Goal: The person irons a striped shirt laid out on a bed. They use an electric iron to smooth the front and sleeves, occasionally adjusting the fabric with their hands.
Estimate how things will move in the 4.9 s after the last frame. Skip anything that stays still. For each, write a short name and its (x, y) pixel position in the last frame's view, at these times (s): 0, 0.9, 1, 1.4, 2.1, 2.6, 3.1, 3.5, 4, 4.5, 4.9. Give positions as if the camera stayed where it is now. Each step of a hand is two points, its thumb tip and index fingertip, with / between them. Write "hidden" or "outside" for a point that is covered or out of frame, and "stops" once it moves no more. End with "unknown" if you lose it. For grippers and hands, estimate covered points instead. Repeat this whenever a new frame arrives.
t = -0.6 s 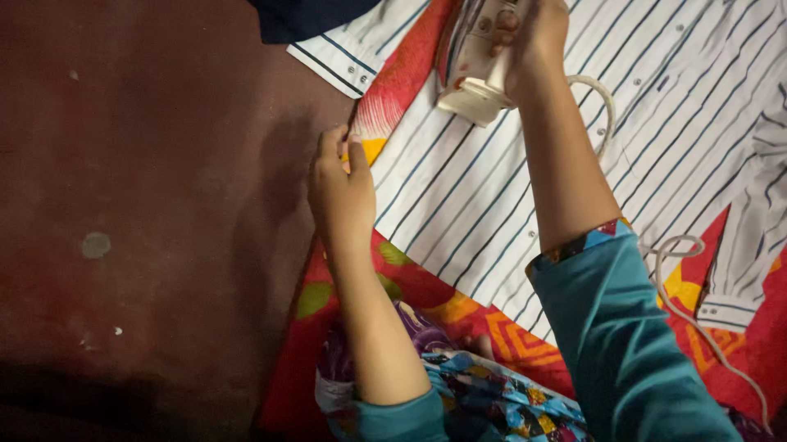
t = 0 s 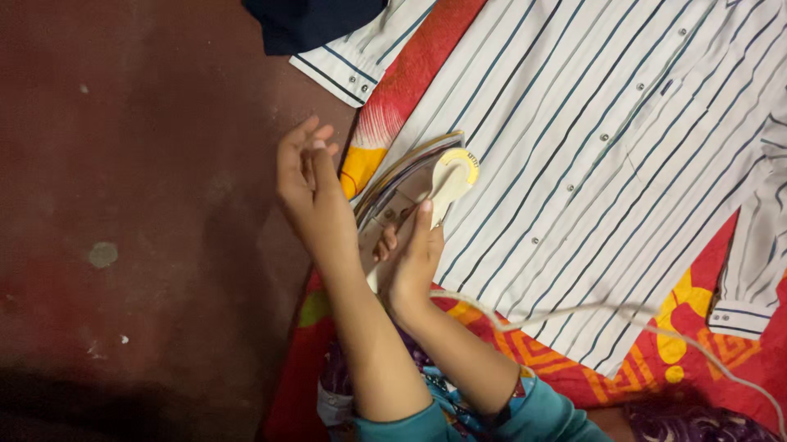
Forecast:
cream and chrome electric iron: (416, 209) (482, 102) (473, 152) (441, 244) (522, 95) (466, 257) (566, 134) (540, 159) (453, 260) (523, 96) (480, 149)
left hand: (316, 146)/(316, 124) (317, 152)/(315, 125) (316, 157)/(316, 128) (324, 164)/(326, 140) (351, 168)/(354, 141) (353, 165)/(357, 135) (352, 163)/(355, 132) (346, 165)/(350, 132) (340, 172)/(342, 141) (352, 164)/(357, 133) (352, 165)/(354, 132)
right hand: (434, 201)/(416, 214) (525, 68)/(495, 74) (511, 132)/(486, 138) (470, 227)/(452, 242) (575, 39)/(543, 64) (493, 243)/(472, 248) (627, 107)/(589, 112) (596, 140)/(563, 138) (477, 247)/(455, 255) (568, 47)/(540, 72) (516, 126)/(490, 136)

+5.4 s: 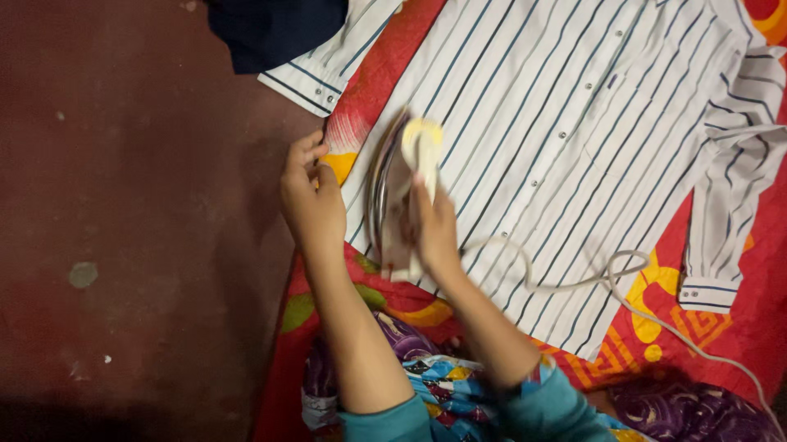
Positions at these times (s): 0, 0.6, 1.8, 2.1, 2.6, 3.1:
cream and chrome electric iron: (408, 199) (453, 44) (509, 43) (497, 101) (469, 164) (551, 39)
left hand: (320, 166)/(321, 134) (308, 155)/(304, 124) (324, 161)/(325, 125) (351, 159)/(351, 139) (368, 179)/(367, 166) (367, 168)/(356, 164)
right hand: (422, 176)/(412, 202) outside/(471, 2) outside/(523, 3) (533, 67)/(507, 77) (504, 136)/(482, 154) outside/(534, 6)

